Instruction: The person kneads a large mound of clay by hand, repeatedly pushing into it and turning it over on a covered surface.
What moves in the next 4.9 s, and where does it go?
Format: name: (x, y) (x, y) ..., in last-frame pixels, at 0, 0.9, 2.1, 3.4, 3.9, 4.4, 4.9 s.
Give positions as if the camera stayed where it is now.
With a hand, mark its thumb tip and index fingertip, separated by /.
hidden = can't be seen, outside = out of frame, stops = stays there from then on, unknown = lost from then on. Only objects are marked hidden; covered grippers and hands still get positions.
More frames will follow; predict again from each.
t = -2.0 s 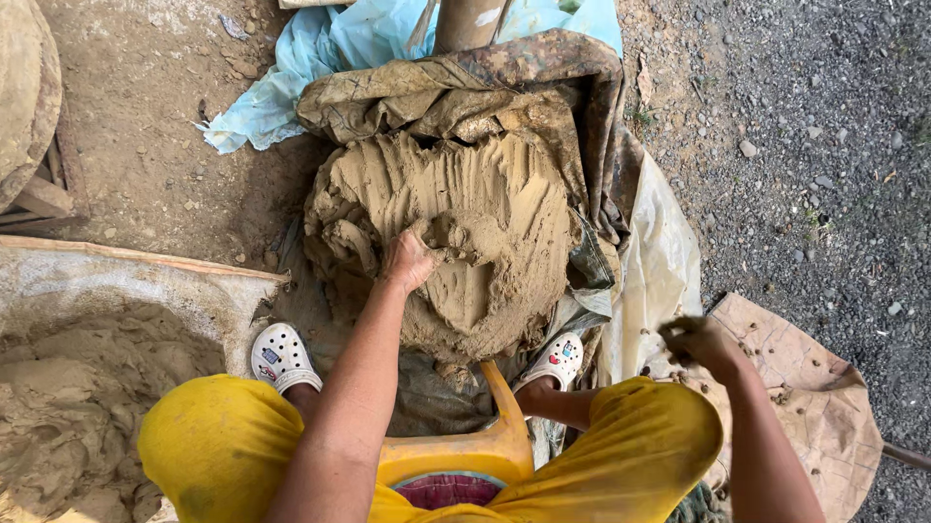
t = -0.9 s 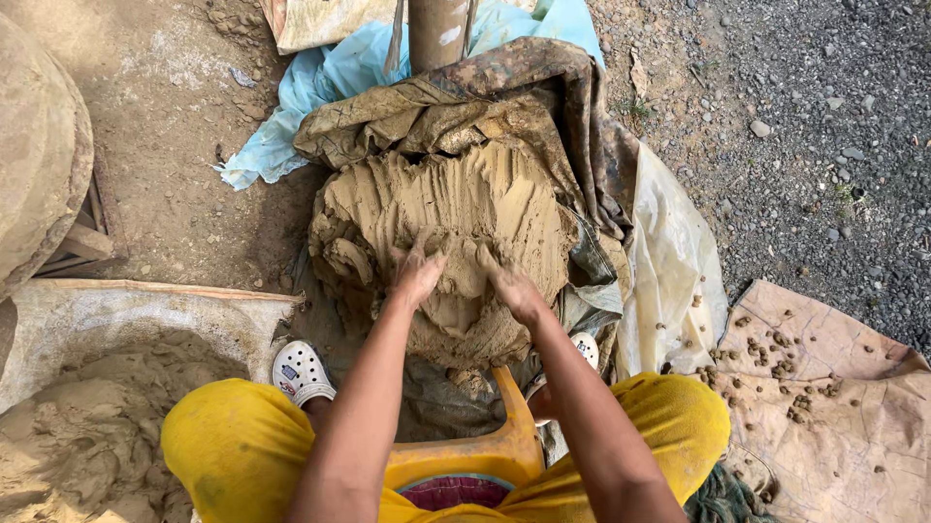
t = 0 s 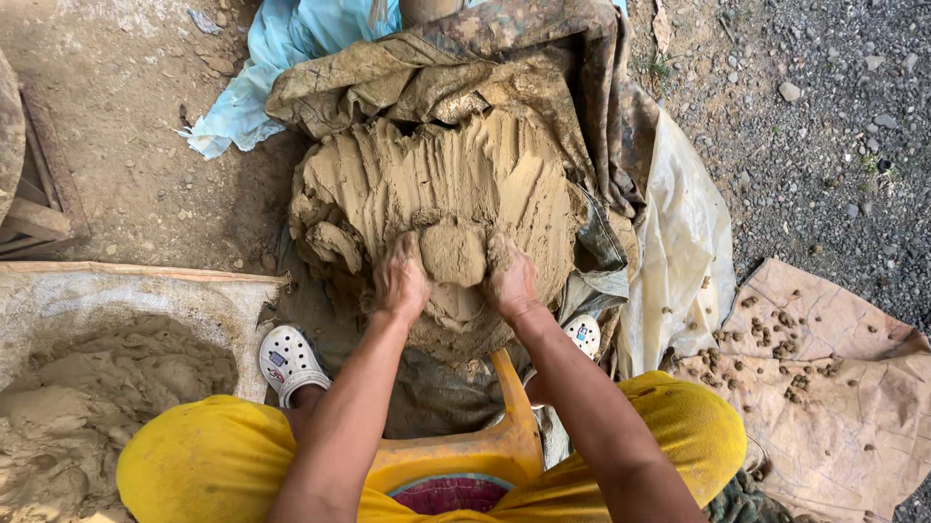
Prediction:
lump of wet brown clay: (454, 254) (455, 307) (452, 290) (451, 276) (450, 246) (448, 315) (447, 235)
left hand: (438, 276)/(407, 228) (450, 344)/(426, 272) (430, 301)/(416, 260) (408, 285)/(411, 245) (423, 265)/(403, 233) (431, 343)/(413, 285) (396, 241)/(407, 220)
right hand: (496, 273)/(489, 246) (466, 336)/(481, 276) (472, 315)/(482, 255) (479, 290)/(475, 248) (485, 269)/(485, 254) (448, 350)/(474, 291) (495, 246)/(496, 206)

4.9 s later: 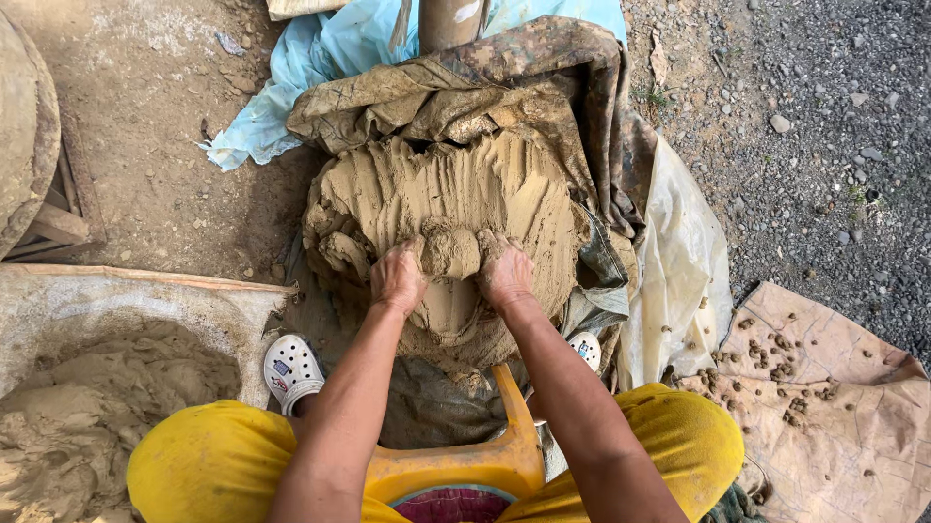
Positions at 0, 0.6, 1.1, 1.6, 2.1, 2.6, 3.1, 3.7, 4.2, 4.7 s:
lump of wet brown clay: (452, 253) (450, 346) (452, 263) (448, 318) (445, 297) (440, 270) (445, 324) (442, 255) (457, 274) (449, 329)
left hand: (401, 257)/(413, 237) (429, 377)/(429, 315) (409, 265)/(413, 242) (441, 334)/(420, 268) (410, 295)/(415, 279) (425, 295)/(403, 234) (408, 351)/(414, 307) (396, 270)/(408, 229) (414, 274)/(403, 242) (429, 344)/(393, 313)
right hand: (499, 265)/(501, 226) (466, 381)/(472, 323) (493, 278)/(484, 238) (460, 357)/(486, 292) (465, 323)/(463, 276) (460, 297)/(470, 266) (458, 374)/(439, 330) (473, 292)/(461, 251) (471, 314)/(517, 287) (498, 336)/(517, 318)

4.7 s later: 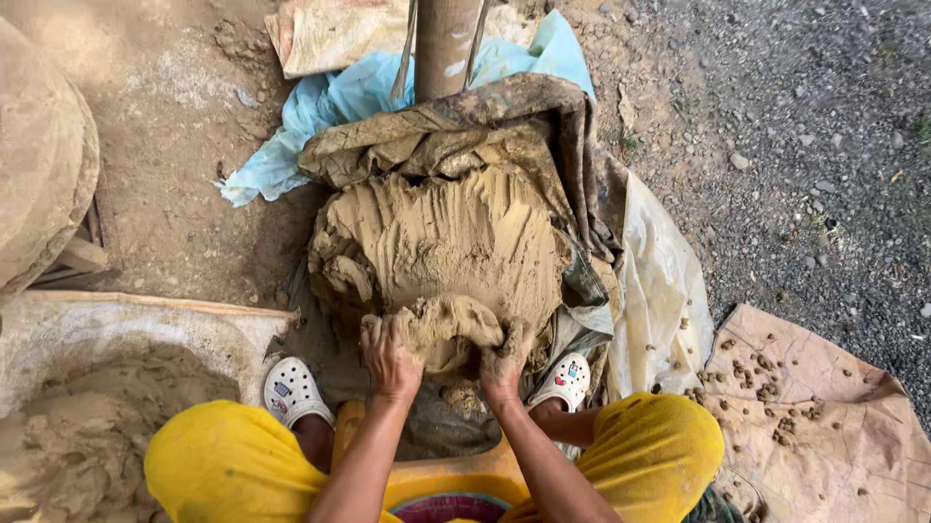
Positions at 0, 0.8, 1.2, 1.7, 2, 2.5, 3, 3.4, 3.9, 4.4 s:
lump of wet brown clay: (449, 327) (441, 302) (441, 289) (433, 323) (437, 284) (444, 261) (450, 264) stops
left hand: (430, 342)/(397, 311) (397, 318)/(421, 315) (428, 255)/(376, 228) (435, 363)/(400, 289) (403, 299)/(396, 254) (394, 237)/(393, 234) (404, 260)/(401, 242) (406, 241)/(397, 237) (418, 280)/(397, 238) (403, 254)/(405, 246)
right hand: (495, 333)/(512, 317) (466, 299)/(468, 269) (443, 271)/(459, 233) (455, 353)/(454, 290) (470, 300)/(473, 254) (467, 289)/(489, 257) (448, 346)/(442, 318) (448, 347)/(433, 317) (420, 342)/(430, 324) (447, 334)/(440, 315)

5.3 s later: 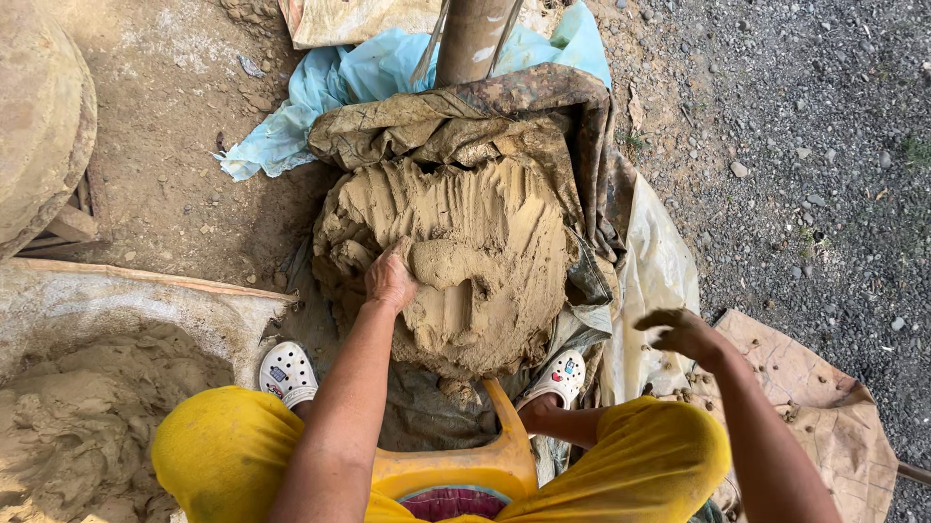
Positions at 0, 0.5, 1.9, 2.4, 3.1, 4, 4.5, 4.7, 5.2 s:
lump of wet brown clay: (448, 264) (435, 268) (445, 298) (438, 298) (442, 265) (443, 261) (445, 314) (441, 326) (435, 275)
left hand: (406, 283)/(400, 239) (410, 296)/(403, 264) (444, 337)/(402, 276) (402, 294)/(401, 269) (404, 284)/(396, 240) (406, 262)/(398, 247) (440, 342)/(400, 283) (417, 355)/(399, 306) (399, 259)/(395, 256)
right hand: (647, 347)/(635, 333) (460, 249)/(456, 230) (465, 325)/(480, 272) (467, 308)/(470, 266) (459, 288)/(474, 254) (446, 302)/(452, 269) (454, 336)/(461, 284) (448, 364)/(463, 300) (478, 290)/(467, 250)

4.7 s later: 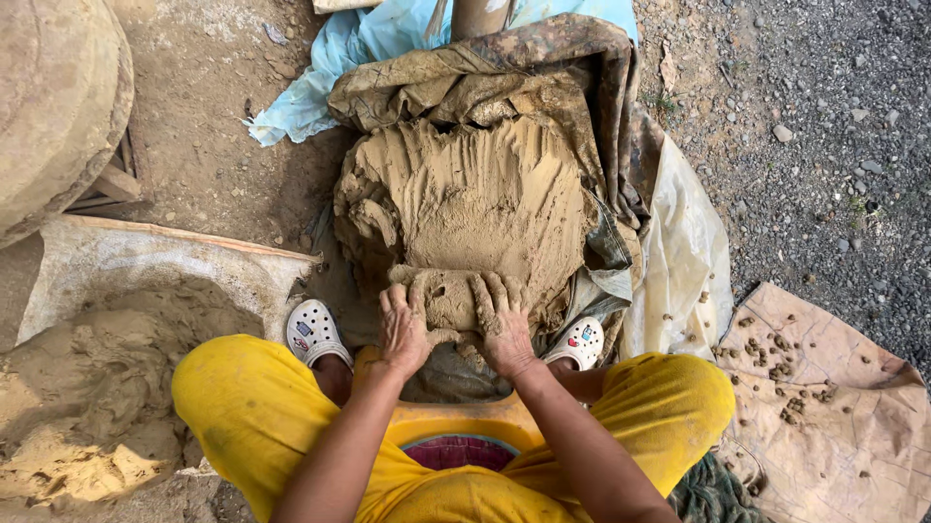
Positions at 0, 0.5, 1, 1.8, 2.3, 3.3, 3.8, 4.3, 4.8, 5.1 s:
lump of wet brown clay: (452, 301) (451, 253) (460, 243) (463, 244) (463, 241) stops
left hand: (430, 329)/(413, 281) (416, 237)/(413, 235) (410, 246)/(415, 230) (418, 249)/(417, 215) (417, 250)/(416, 217) (418, 246)/(421, 220) (435, 246)/(418, 214) (433, 251)/(418, 215) (427, 249)/(419, 211) (438, 250)/(418, 211)
right hand: (457, 337)/(472, 275) (492, 269)/(482, 230) (489, 271)/(493, 232) (475, 345)/(478, 288) (492, 335)/(469, 306) (459, 298)/(448, 291) (422, 283)/(436, 267) (454, 312)/(449, 314) (475, 297)/(479, 276) (608, 280)/(600, 277)

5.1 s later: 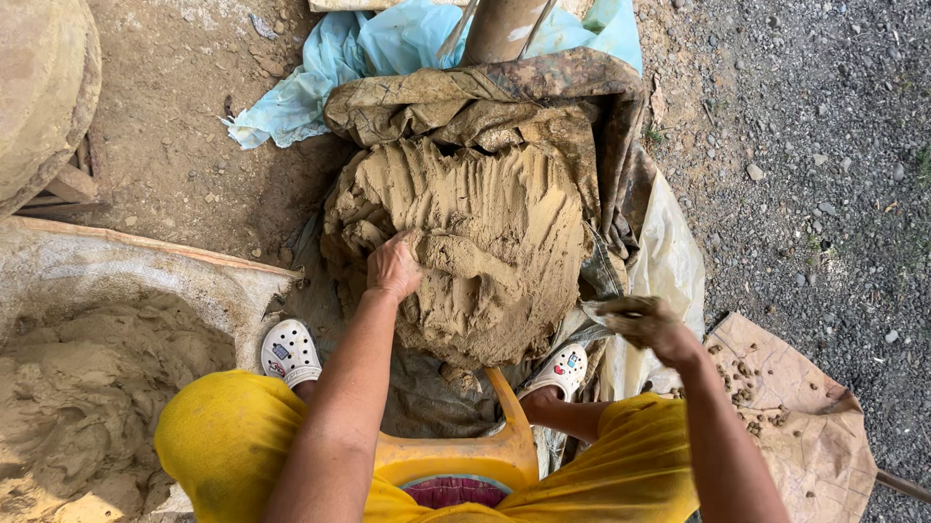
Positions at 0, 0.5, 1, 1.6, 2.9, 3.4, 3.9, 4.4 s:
lump of wet brown clay: (461, 257) (457, 264) (458, 347) (438, 278) (435, 261) (430, 292) (458, 315) (434, 287)
left hand: (429, 271)/(409, 229) (418, 275)/(398, 242) (448, 362)/(406, 313) (405, 258)/(395, 250) (417, 288)/(395, 230) (424, 308)/(389, 272) (408, 303)/(380, 246) (378, 293)/(375, 281)
right hand: (610, 317)/(599, 311) (613, 313)/(612, 291) (463, 379)/(475, 316) (462, 294)/(467, 252) (460, 292)/(452, 239) (464, 304)/(446, 268) (509, 295)/(499, 276) (496, 312)/(488, 313)

